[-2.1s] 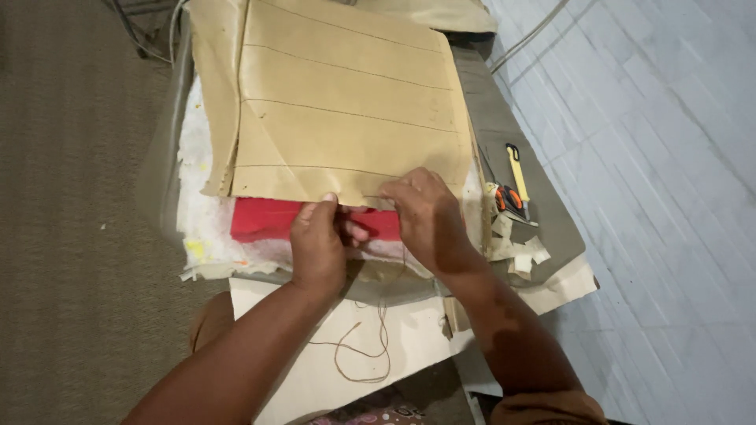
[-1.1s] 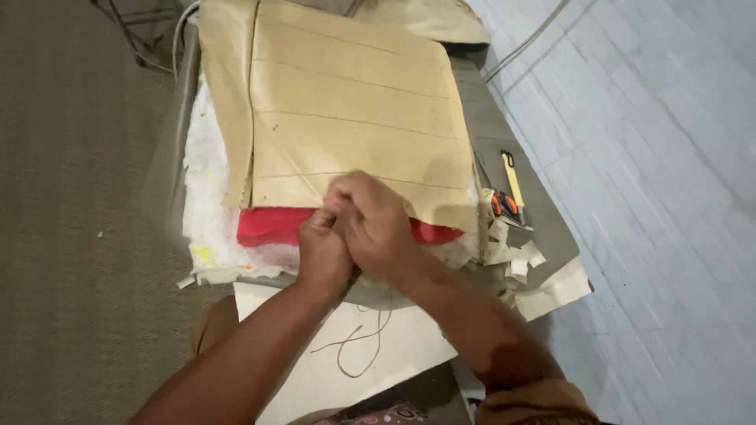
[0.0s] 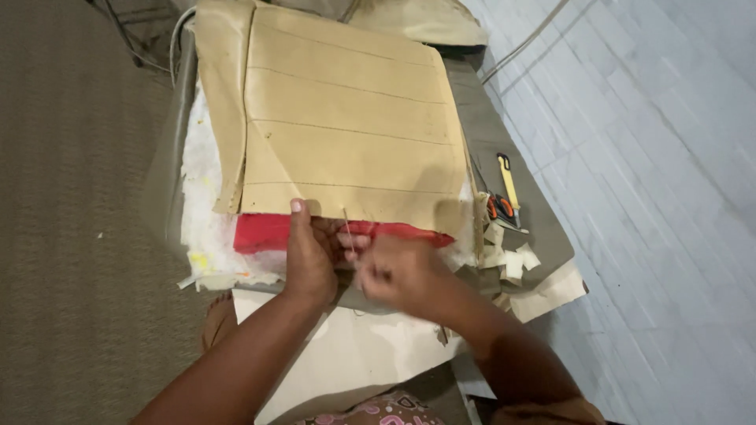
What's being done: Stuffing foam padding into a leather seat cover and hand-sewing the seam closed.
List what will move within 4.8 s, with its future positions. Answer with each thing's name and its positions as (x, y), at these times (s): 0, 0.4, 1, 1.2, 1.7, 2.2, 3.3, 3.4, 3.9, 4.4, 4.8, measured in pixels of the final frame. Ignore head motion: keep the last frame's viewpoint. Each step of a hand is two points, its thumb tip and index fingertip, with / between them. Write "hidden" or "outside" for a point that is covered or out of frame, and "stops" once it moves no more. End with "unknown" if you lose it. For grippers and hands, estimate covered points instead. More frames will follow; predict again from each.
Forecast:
sewing needle with brown thread: (360, 266) (400, 234) (376, 221) (402, 215) (413, 219) (401, 218) (372, 213) (370, 214) (336, 407) (387, 219) (363, 345)
left hand: (291, 203)/(348, 220) (362, 222)/(357, 240) (363, 223)/(364, 242) (374, 229)/(369, 248) (377, 223)/(373, 246) (376, 222)/(374, 249) (365, 231)/(371, 246) (366, 227)/(370, 244) (366, 221)/(383, 233) (352, 210)/(373, 227) (355, 209)/(370, 236)
right hand: (349, 276)/(364, 280) (408, 256)/(385, 239) (396, 225)/(397, 230) (426, 223)/(411, 222) (447, 234)/(428, 229) (417, 217)/(410, 215) (371, 215)/(378, 202) (373, 215)/(377, 214) (349, 418)/(346, 421) (385, 217)/(391, 220) (365, 360)/(373, 356)

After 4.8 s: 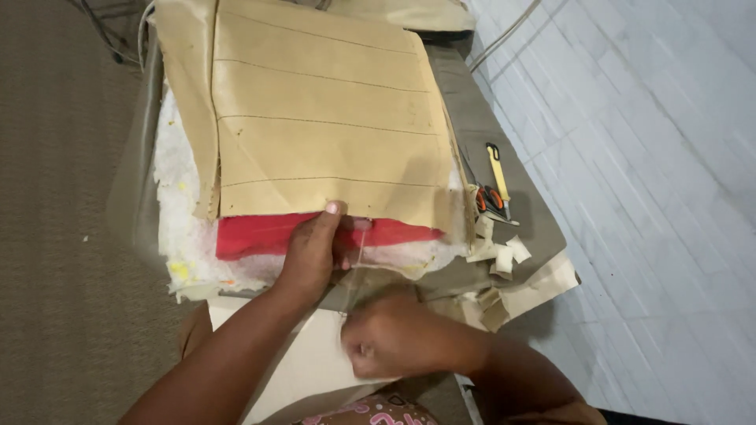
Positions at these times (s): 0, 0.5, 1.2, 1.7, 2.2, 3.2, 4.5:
sewing needle with brown thread: (350, 342) (382, 211) (370, 208) (372, 210) (350, 205) (354, 213) (364, 210)
left hand: (336, 204)/(353, 230) (361, 224)/(356, 249) (356, 218)/(354, 243) (335, 218)/(338, 231) (343, 215)/(352, 228) (299, 198)/(345, 221) (347, 216)/(351, 233)
right hand: (351, 357)/(360, 353) (403, 220)/(391, 210) (388, 206)/(376, 207) (393, 211)/(380, 209) (363, 210)/(356, 199) (345, 217)/(362, 210) (397, 214)/(383, 217)

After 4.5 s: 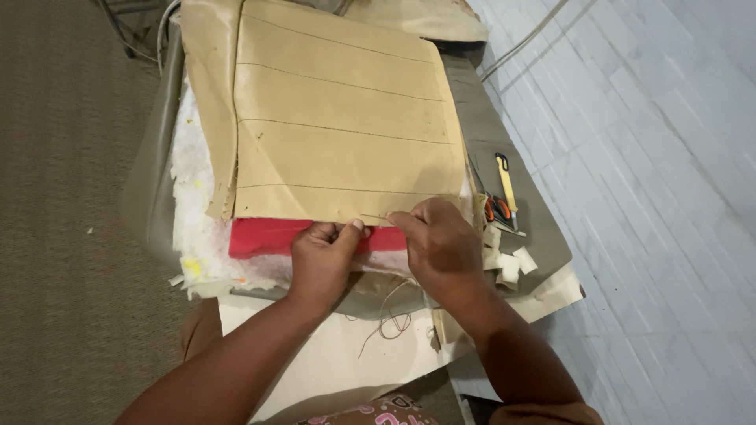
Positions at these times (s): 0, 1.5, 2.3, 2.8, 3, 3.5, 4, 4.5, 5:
sewing needle with brown thread: (377, 216) (362, 210) (319, 240) (360, 246) (331, 218) (410, 253) (416, 218) (407, 217) (403, 216)
left hand: (359, 222)/(363, 239) (332, 209)/(346, 227) (342, 220)/(341, 230) (310, 205)/(334, 239) (306, 206)/(332, 230) (376, 216)/(371, 242) (391, 228)/(390, 247) (391, 226)/(387, 248) (378, 220)/(382, 238)
right hand: (409, 222)/(395, 224) (373, 210)/(362, 207) (325, 255)/(314, 267) (348, 257)/(352, 250) (329, 219)/(342, 220) (409, 275)/(404, 272) (439, 224)/(427, 218) (420, 222)/(407, 217) (418, 213)/(408, 209)

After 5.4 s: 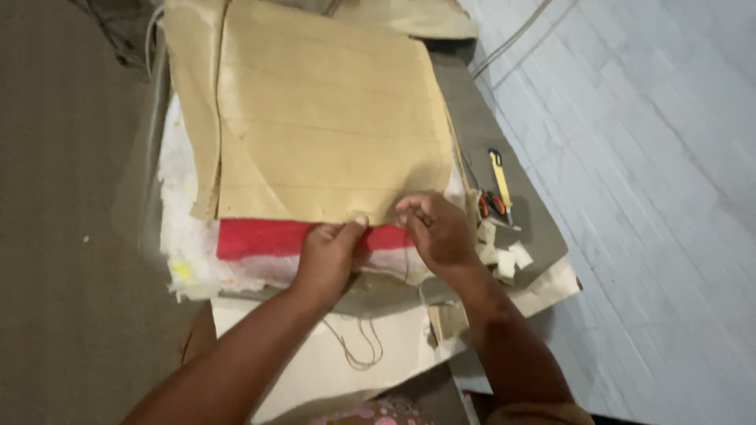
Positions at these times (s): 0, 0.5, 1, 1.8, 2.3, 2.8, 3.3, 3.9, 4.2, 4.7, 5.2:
sewing needle with brown thread: (393, 214) (335, 220) (373, 253) (405, 234) (388, 215) (379, 211) (378, 210) (353, 212) (327, 214) (319, 230) (355, 325)
left hand: (364, 225)/(369, 239) (350, 232)/(352, 252) (348, 220)/(352, 253) (373, 230)/(369, 252) (370, 229)/(367, 250) (352, 222)/(353, 243) (335, 219)/(337, 236) (333, 221)/(341, 229) (342, 233)/(348, 242) (355, 243)/(354, 241) (339, 215)/(338, 259)
right hand: (402, 213)/(400, 205) (342, 239)/(346, 232) (365, 264)/(373, 257) (419, 251)/(403, 238) (409, 217)/(406, 221) (394, 214)/(389, 212) (400, 207)/(389, 208) (367, 209)/(357, 213) (325, 219)/(328, 222) (327, 241)/(321, 232) (372, 335)/(353, 336)

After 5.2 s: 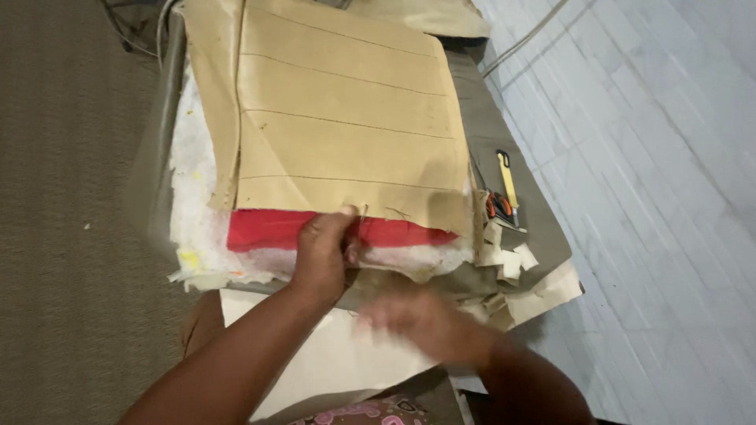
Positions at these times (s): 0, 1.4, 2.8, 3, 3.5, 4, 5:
sewing needle with brown thread: (364, 316) (379, 211) (369, 205) (369, 202) (331, 194) (321, 258) (352, 313)
left hand: (350, 207)/(348, 251) (365, 217)/(362, 239) (332, 209)/(333, 220) (334, 211)/(336, 215) (339, 207)/(346, 216) (337, 205)/(327, 234) (317, 207)/(328, 242)
right hand: (382, 327)/(362, 327) (406, 218)/(394, 216) (377, 209)/(370, 199) (377, 209)/(371, 200) (340, 199)/(342, 187) (321, 264)/(320, 265) (354, 322)/(363, 330)

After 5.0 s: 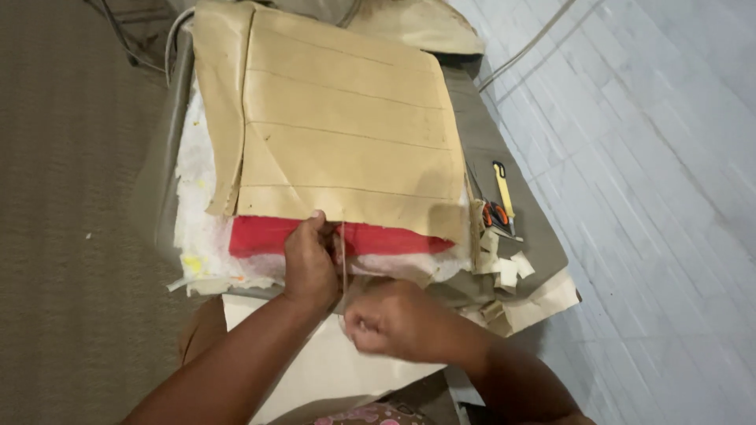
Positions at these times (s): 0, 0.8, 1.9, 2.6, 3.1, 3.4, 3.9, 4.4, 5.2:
sewing needle with brown thread: (351, 321) (411, 223) (397, 215) (369, 213) (321, 338) (372, 272) (381, 234) (364, 303) (396, 225)
left hand: (318, 218)/(328, 251) (388, 226)/(383, 245) (368, 221)/(367, 242) (371, 219)/(369, 246) (361, 215)/(354, 250) (361, 216)/(355, 254) (360, 217)/(353, 255) (384, 221)/(354, 253) (381, 238)/(379, 258)
right hand: (353, 329)/(362, 338) (429, 235)/(419, 231) (409, 217)/(403, 214) (392, 214)/(390, 209) (323, 343)/(322, 351) (372, 289)/(375, 281) (386, 238)/(381, 245) (380, 328)/(358, 318) (416, 227)/(418, 232)

